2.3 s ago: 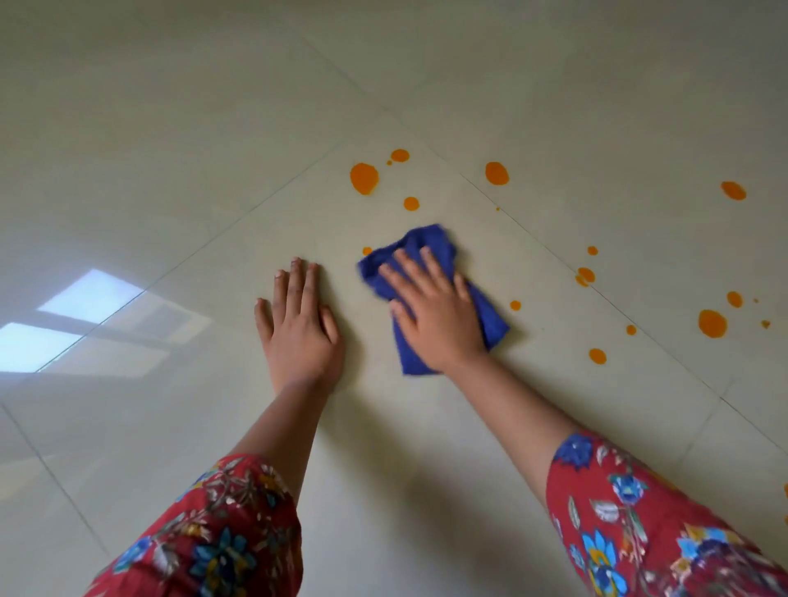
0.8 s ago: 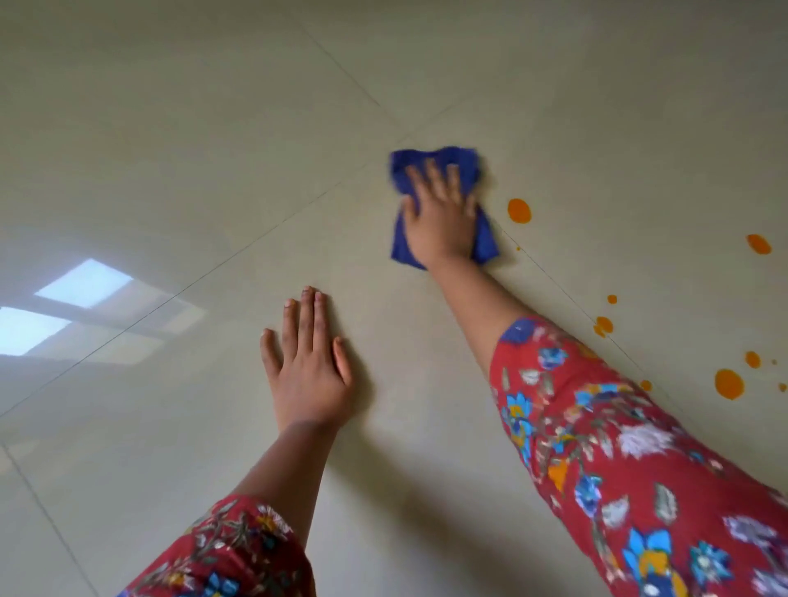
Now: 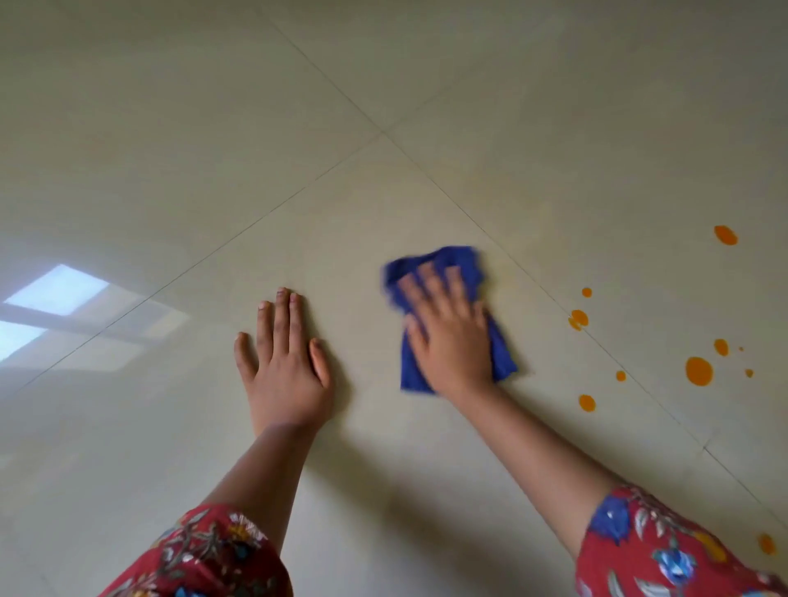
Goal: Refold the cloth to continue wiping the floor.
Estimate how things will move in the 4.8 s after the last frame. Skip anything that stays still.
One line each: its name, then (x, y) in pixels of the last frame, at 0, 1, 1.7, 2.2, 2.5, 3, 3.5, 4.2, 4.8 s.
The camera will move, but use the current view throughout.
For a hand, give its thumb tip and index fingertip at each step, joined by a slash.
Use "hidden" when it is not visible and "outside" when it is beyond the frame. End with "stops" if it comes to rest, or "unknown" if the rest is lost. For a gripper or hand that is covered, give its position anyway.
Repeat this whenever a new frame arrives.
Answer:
blue cleaning cloth: (445, 320) (515, 312) (487, 282) (519, 286) (454, 248) (422, 232) (353, 297) (441, 300) (499, 426)
left hand: (311, 344)/(289, 298) (309, 344)/(286, 300) (399, 263)/(386, 222) (398, 265)/(385, 224) (397, 267)/(385, 225) (377, 266)/(369, 228) (272, 325)/(256, 286) (279, 336)/(277, 294) (420, 377)/(391, 307)
right hand: (409, 314)/(408, 276) (479, 299)/(497, 267) (464, 277)/(465, 245) (494, 271)/(507, 244) (431, 240)/(439, 208) (393, 229)/(392, 197) (320, 310)/(307, 271) (406, 289)/(422, 257) (459, 435)/(459, 382)

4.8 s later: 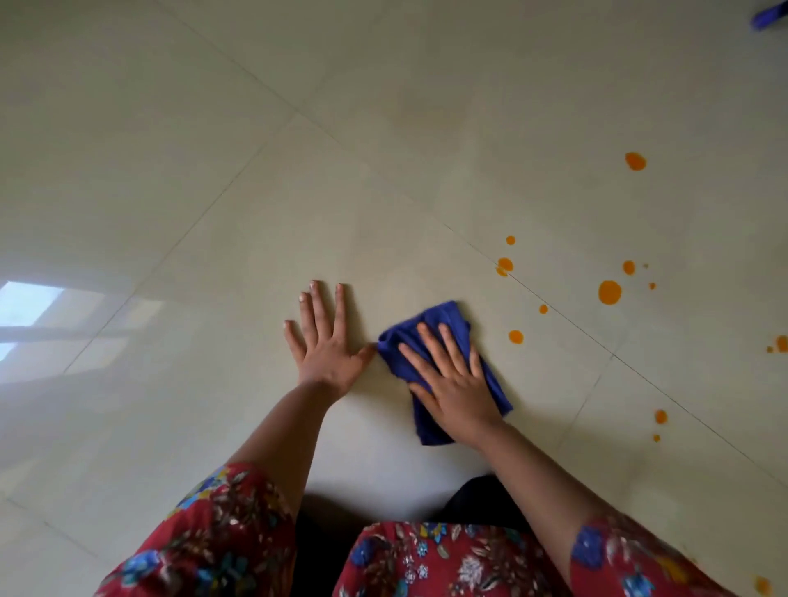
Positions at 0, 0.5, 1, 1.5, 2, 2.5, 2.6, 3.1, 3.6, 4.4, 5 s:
blue cleaning cloth: (443, 370) (460, 376) (453, 329) (463, 379) (558, 376) (542, 350) (520, 340) (524, 346) (529, 321) (571, 389) (579, 433)
left hand: (373, 342)/(335, 287) (394, 394)/(336, 285) (395, 396)/(340, 284) (401, 386)/(341, 283) (498, 402)/(458, 294) (490, 409)/(463, 295) (491, 410)/(464, 295) (493, 405)/(465, 295) (488, 381)/(464, 296) (462, 386)/(464, 298) (542, 450)/(535, 356)
right hand: (413, 383)/(407, 341) (432, 380)/(429, 341) (428, 331)/(421, 297) (466, 365)/(459, 362) (564, 366)/(561, 340) (518, 329)/(528, 300) (494, 322)/(503, 292) (496, 334)/(504, 301) (504, 311)/(502, 281) (542, 376)/(543, 345) (547, 421)/(546, 386)

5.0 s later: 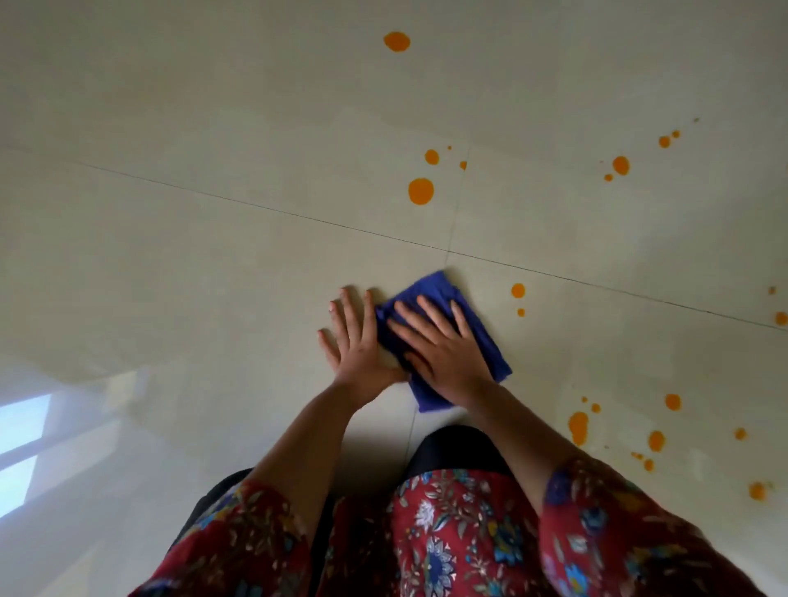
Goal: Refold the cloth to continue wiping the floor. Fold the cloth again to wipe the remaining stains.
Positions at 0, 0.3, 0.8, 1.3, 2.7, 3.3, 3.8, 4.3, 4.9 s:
blue cleaning cloth: (440, 341) (494, 305) (499, 305) (480, 288) (501, 487) (568, 492) (519, 486) (518, 519) (538, 536)
left hand: (409, 373)/(364, 287) (422, 393)/(366, 290) (424, 396)/(369, 288) (421, 395)/(372, 289) (392, 397)/(385, 369) (534, 499)/(528, 499) (459, 467)/(479, 447) (477, 491)/(493, 488) (493, 525)/(439, 437)
right hand: (406, 344)/(394, 311) (470, 290)/(476, 260) (475, 292)/(480, 261) (455, 278)/(457, 247) (482, 493)/(451, 489) (606, 431)/(559, 434) (548, 418)/(510, 439) (532, 490)/(549, 454) (531, 485)/(534, 502)

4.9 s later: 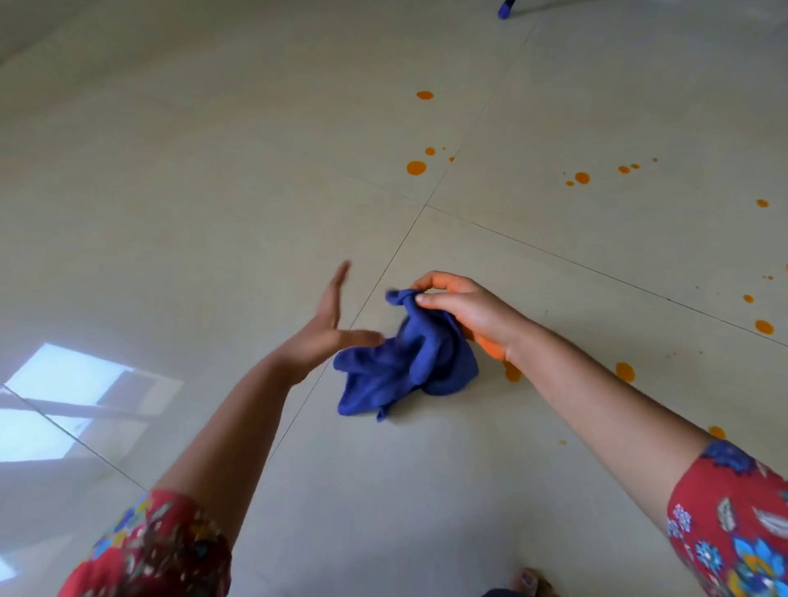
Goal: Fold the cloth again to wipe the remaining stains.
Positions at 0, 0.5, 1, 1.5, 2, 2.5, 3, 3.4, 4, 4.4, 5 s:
blue cleaning cloth: (415, 354) (380, 334) (366, 373) (370, 368) (353, 326) (366, 353) (382, 403) (483, 351) (508, 367) (498, 381) (548, 329)
left hand: (379, 341)/(361, 274) (338, 280)/(333, 274) (269, 331)/(270, 323) (281, 361)/(288, 344) (230, 323)/(234, 318) (295, 306)/(331, 317) (370, 361)/(393, 365) (416, 350)/(446, 341) (419, 356)/(422, 322) stops
right hand: (417, 301)/(410, 299) (473, 380)/(477, 362) (446, 345)/(434, 345) (473, 348)/(441, 341) (461, 329)/(462, 322) (433, 312)/(421, 308) (426, 384)/(406, 368) (545, 364)/(551, 354) (472, 361)/(489, 328) (483, 377)/(475, 344) (510, 321)/(530, 290)

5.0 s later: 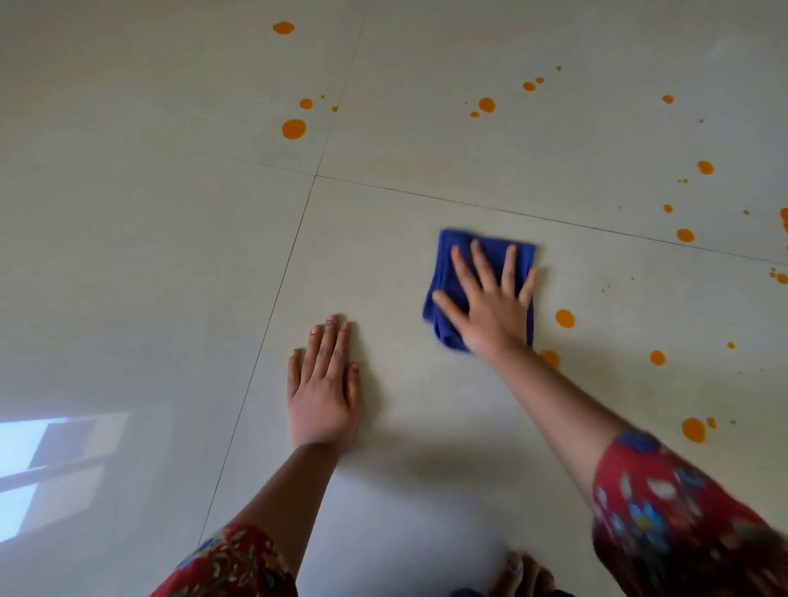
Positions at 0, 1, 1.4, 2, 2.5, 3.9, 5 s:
blue cleaning cloth: (481, 292) (432, 432) (460, 482) (558, 341) (594, 330) (613, 294) (675, 403)
left hand: (349, 365)/(341, 322) (345, 367)/(350, 326) (363, 356)/(350, 330) (469, 394)/(462, 346) (488, 341)/(479, 297) (519, 316)/(520, 276) (551, 334)/(558, 302)
right hand: (440, 293)/(455, 251) (402, 449)/(379, 413) (432, 506)/(404, 468) (531, 341)/(532, 304) (569, 322)/(578, 289) (589, 283)/(595, 257) (648, 385)/(663, 353)

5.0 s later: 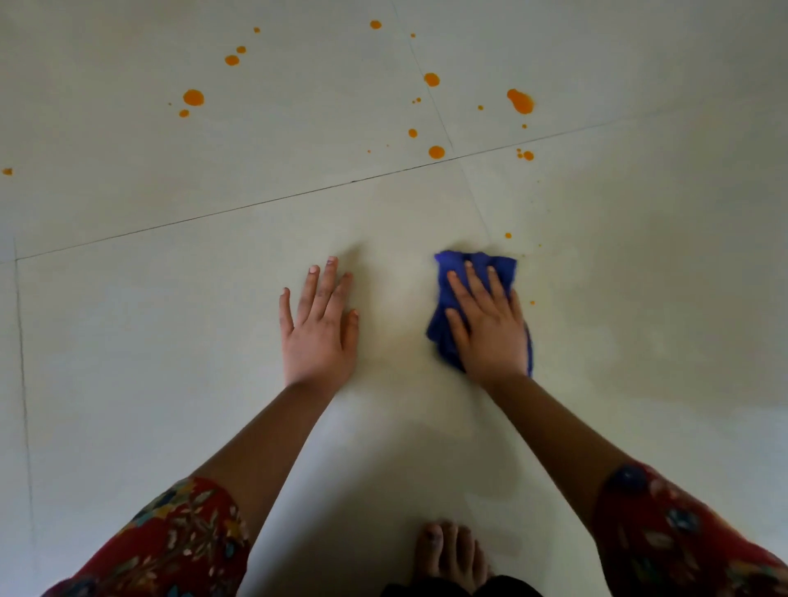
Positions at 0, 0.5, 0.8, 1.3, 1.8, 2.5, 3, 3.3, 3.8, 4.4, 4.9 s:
blue cleaning cloth: (480, 314) (499, 302) (551, 265) (541, 206) (504, 197) (547, 194) (530, 153) (543, 171) (542, 123) (482, 94) (452, 96)
left hand: (347, 309)/(342, 274) (388, 262)/(385, 229) (363, 192)/(351, 158) (367, 148)/(345, 124) (371, 148)/(346, 127) (375, 150)/(345, 130) (377, 154)/(346, 132) (372, 119)/(349, 94) (389, 123)/(345, 65) (392, 109)/(346, 64) (391, 119)/(346, 62)
right hand: (453, 310)/(456, 274) (473, 298)/(479, 264) (527, 254)/(546, 225) (520, 198)/(540, 172) (485, 187)/(501, 161) (529, 184)/(551, 165) (511, 146)/(531, 130) (524, 162)/(544, 146) (524, 111)/(546, 97) (463, 90)/(469, 71) (433, 96)/(429, 80)

